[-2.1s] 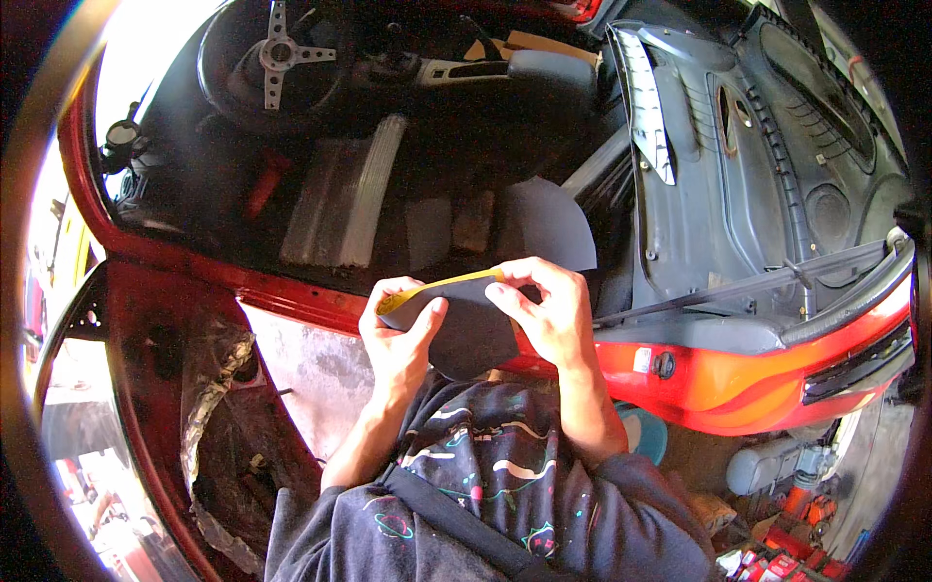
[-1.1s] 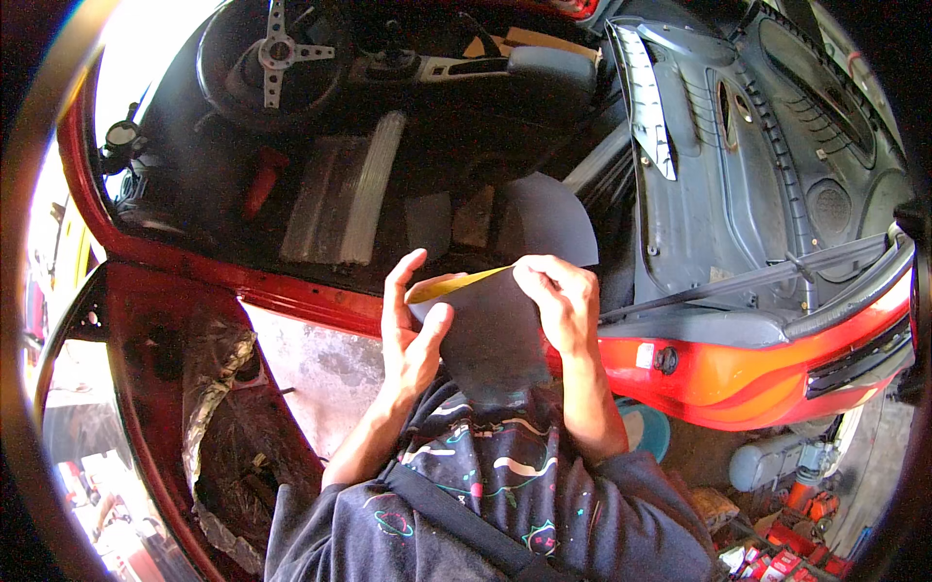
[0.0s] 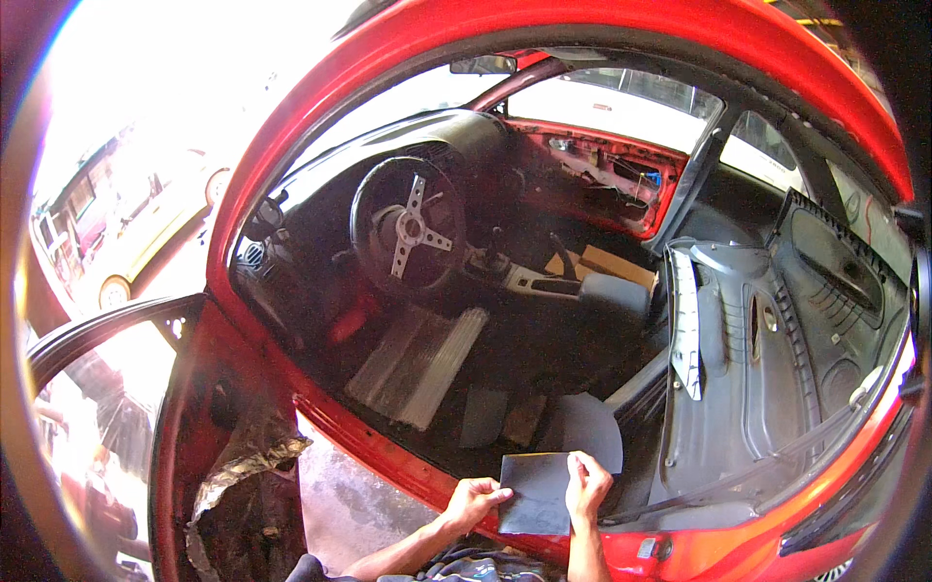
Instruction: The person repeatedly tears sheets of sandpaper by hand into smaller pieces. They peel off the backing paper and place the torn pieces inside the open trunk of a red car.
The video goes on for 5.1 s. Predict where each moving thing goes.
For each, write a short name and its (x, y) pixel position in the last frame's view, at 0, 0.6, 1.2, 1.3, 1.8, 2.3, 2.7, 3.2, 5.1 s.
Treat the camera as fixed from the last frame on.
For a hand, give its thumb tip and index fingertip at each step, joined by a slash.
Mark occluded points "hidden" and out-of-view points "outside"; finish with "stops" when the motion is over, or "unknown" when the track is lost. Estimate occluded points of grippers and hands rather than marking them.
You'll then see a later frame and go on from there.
large grey sandpaper sheet with yellow backing: (585, 428) (585, 428) (585, 428) (585, 428) (585, 428) (585, 428) (585, 428) (585, 428) (487, 466)
grey sandpaper piece with yellow Omega backing: (534, 493) (525, 487) (531, 484) (528, 485) (545, 471) (521, 512) (513, 526) (525, 525) (518, 551)
left hand: (512, 491)/(509, 497) (496, 498)/(491, 493) (501, 491)/(495, 492) (504, 490)/(497, 490) (515, 476)/(507, 475) (515, 477)/(519, 459) (516, 487)/(503, 488) (516, 487)/(500, 484) (463, 440)/(504, 448)
right hand: (576, 456)/(576, 453) (561, 455)/(577, 438) (537, 449)/(548, 436) (538, 447)/(550, 435) (548, 433)/(566, 429) (522, 478)/(520, 471) (524, 483)/(523, 483) (540, 491)/(543, 494) (500, 526)/(502, 522)

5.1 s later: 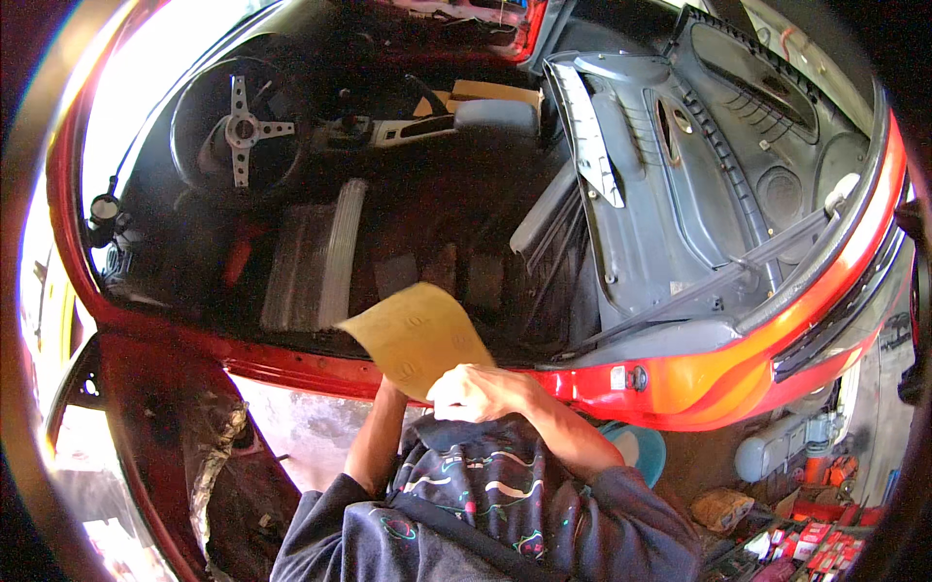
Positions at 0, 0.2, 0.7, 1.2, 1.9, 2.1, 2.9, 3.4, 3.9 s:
large grey sandpaper sheet with yellow backing: (418, 336) (365, 316) (348, 342) (387, 336) (423, 404) (443, 367) (444, 335) stops
grey sandpaper piece with yellow Omega backing: (478, 431) (434, 376) (454, 282) (454, 282) (454, 282) hidden hidden hidden hidden
left hand: (377, 321)/(425, 311) (314, 317)/(365, 291) (287, 343)/(337, 314) (355, 382)/(355, 357) (371, 376)/(390, 367) (397, 316)/(405, 286) (390, 278)/(385, 258) (386, 279)/(385, 261) (383, 284)/(384, 270)
right hand: (447, 406)/(449, 401) (463, 344)/(456, 348) (460, 303)/(454, 303) (451, 325)/(439, 319) (482, 338)/(442, 311) (442, 352)/(421, 311) (451, 307)/(454, 288) (448, 308)/(453, 289) (460, 289)/(459, 274)

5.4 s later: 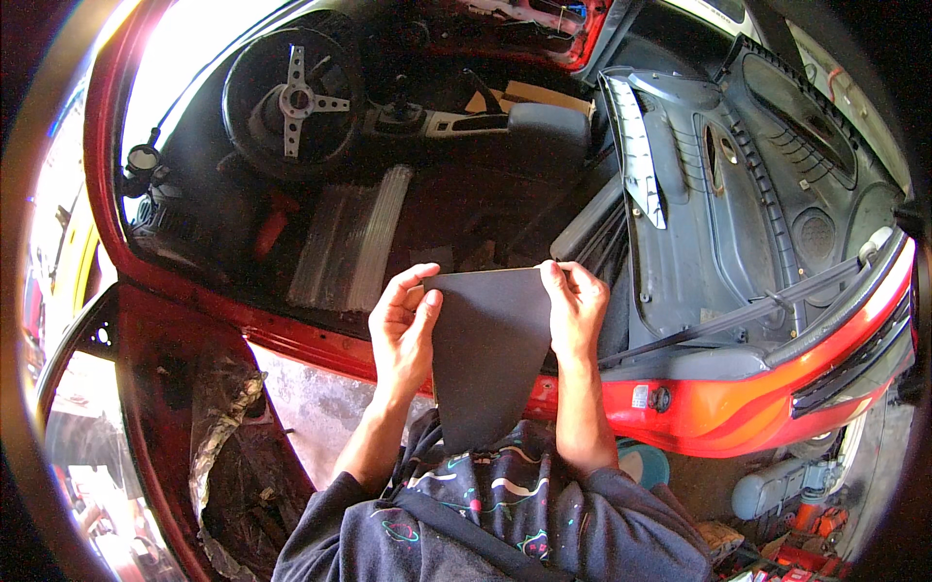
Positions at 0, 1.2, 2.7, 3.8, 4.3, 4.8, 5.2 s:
large grey sandpaper sheet with yellow backing: (488, 349) (471, 310) (497, 326) (526, 349) (549, 387) (555, 380) (491, 341)
left hand: (438, 292)/(435, 266) (421, 254)/(415, 238) (467, 308)/(442, 271) (470, 338)/(483, 319) (495, 366)/(495, 351) (498, 371)/(502, 351) (510, 377)/(509, 372)
right hand: (545, 262)/(540, 270) (502, 289)/(519, 306) (513, 285)/(515, 288) (564, 298)/(561, 294) (596, 355)/(597, 350) (606, 347)/(607, 342) (537, 377)/(536, 351)

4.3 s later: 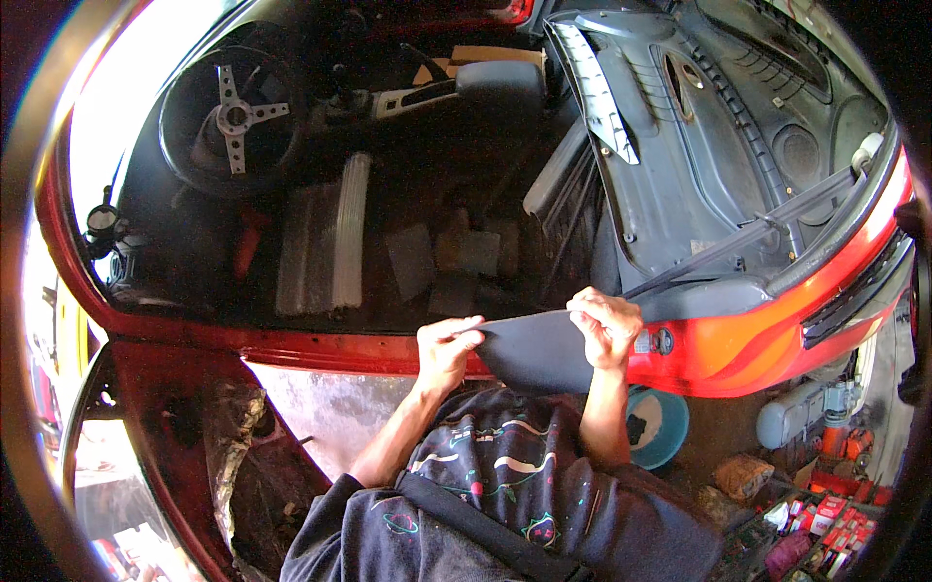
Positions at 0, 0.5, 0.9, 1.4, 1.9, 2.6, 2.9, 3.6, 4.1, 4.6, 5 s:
large grey sandpaper sheet with yellow backing: (536, 351) (539, 342) (470, 312) (526, 390) (530, 349) (461, 366) (420, 377) (391, 371) (410, 376) (368, 409) (376, 451)
left hand: (477, 337)/(475, 321) (479, 343)/(479, 322) (498, 346)/(495, 341) (514, 368)/(508, 362) (519, 349)/(513, 346) (454, 369)/(450, 363) (403, 372)/(401, 365) (366, 362)/(359, 356) (366, 372)/(367, 371) (361, 463)/(355, 449) (370, 478)/(372, 467)
right hand: (578, 309)/(578, 303) (587, 299)/(587, 293) (524, 341)/(518, 314) (532, 359)/(528, 356) (558, 344)/(555, 330) (475, 374)/(481, 365) (441, 370)/(446, 371) (421, 360)/(423, 360) (448, 355)/(445, 355) (396, 383)/(403, 390) (394, 336)/(399, 336)

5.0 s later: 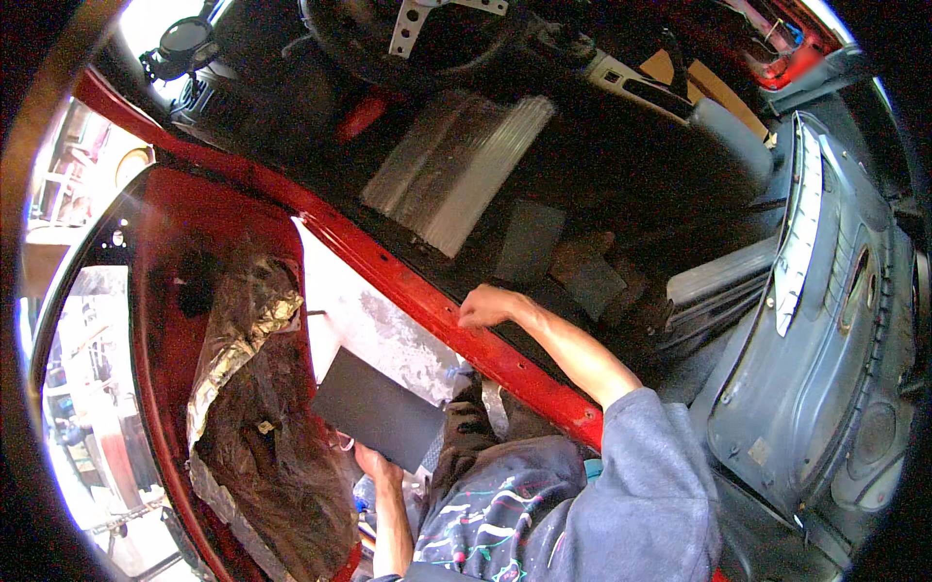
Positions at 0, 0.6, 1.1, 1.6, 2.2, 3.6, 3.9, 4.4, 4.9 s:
large grey sandpaper sheet with yellow backing: (379, 409) (385, 425) (411, 290) (535, 274) (546, 269) (445, 308) (560, 266) (521, 233) (515, 229)
grey sandpaper piece with yellow Omega backing: (594, 287) (594, 287) (594, 287) (594, 287) (594, 287) (531, 290) (547, 325) (638, 391) (574, 392)
small grey sandpaper piece with yellow backing: (530, 242) (501, 231) (598, 309) (551, 358) (516, 418) (615, 314) stops
left hand: (358, 432)/(365, 420) (381, 446)/(398, 443) (401, 307)/(425, 313) (508, 275)/(543, 285) (520, 270)/(553, 283) (429, 318)/(438, 314) (505, 288)/(500, 303) (503, 238)/(495, 227) (487, 235)/(477, 214)
right hand: (467, 319)/(472, 319) (523, 256)/(521, 253) (630, 355)/(635, 330) (559, 423)/(555, 401) (584, 555)/(644, 514) (558, 336)/(559, 318) (565, 386)/(585, 358) (684, 419)/(679, 405) (616, 381)/(607, 371)

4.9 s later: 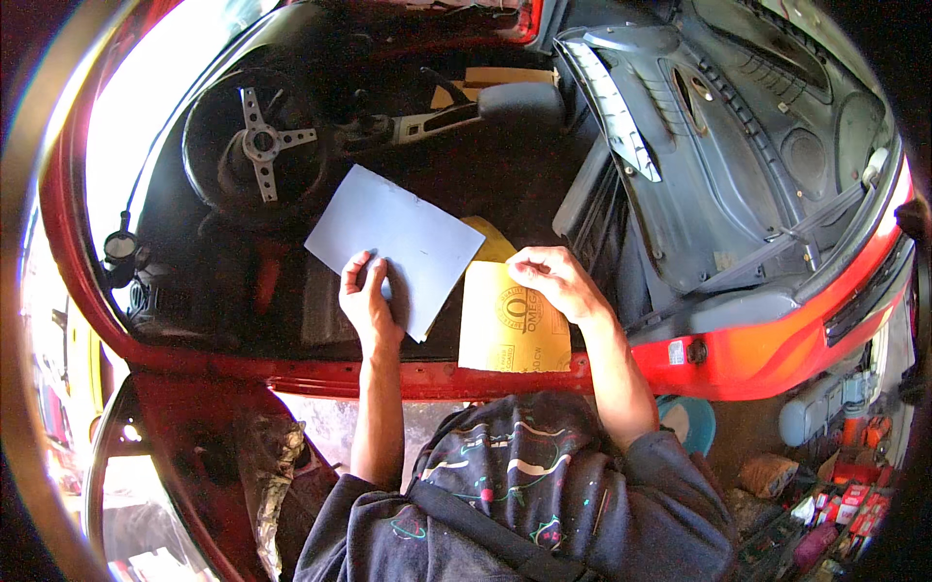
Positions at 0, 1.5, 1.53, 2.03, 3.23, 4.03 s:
large grey sandpaper sheet with yellow backing: (395, 247) (353, 269) (354, 262) (372, 258) (384, 261) (366, 273)
grey sandpaper piece with yellow Omega backing: (514, 317) (565, 301) (557, 301) (527, 313) (526, 331) (555, 330)
left hand: (381, 262)/(369, 255) (350, 290)/(320, 275) (354, 284)/(324, 270) (375, 274)/(342, 261) (395, 292)/(358, 270) (370, 300)/(337, 279)
right hand: (513, 272)/(508, 276) (587, 246)/(583, 252) (574, 257)/(571, 261) (519, 263)/(523, 268) (493, 277)/(498, 284) (544, 279)/(544, 283)

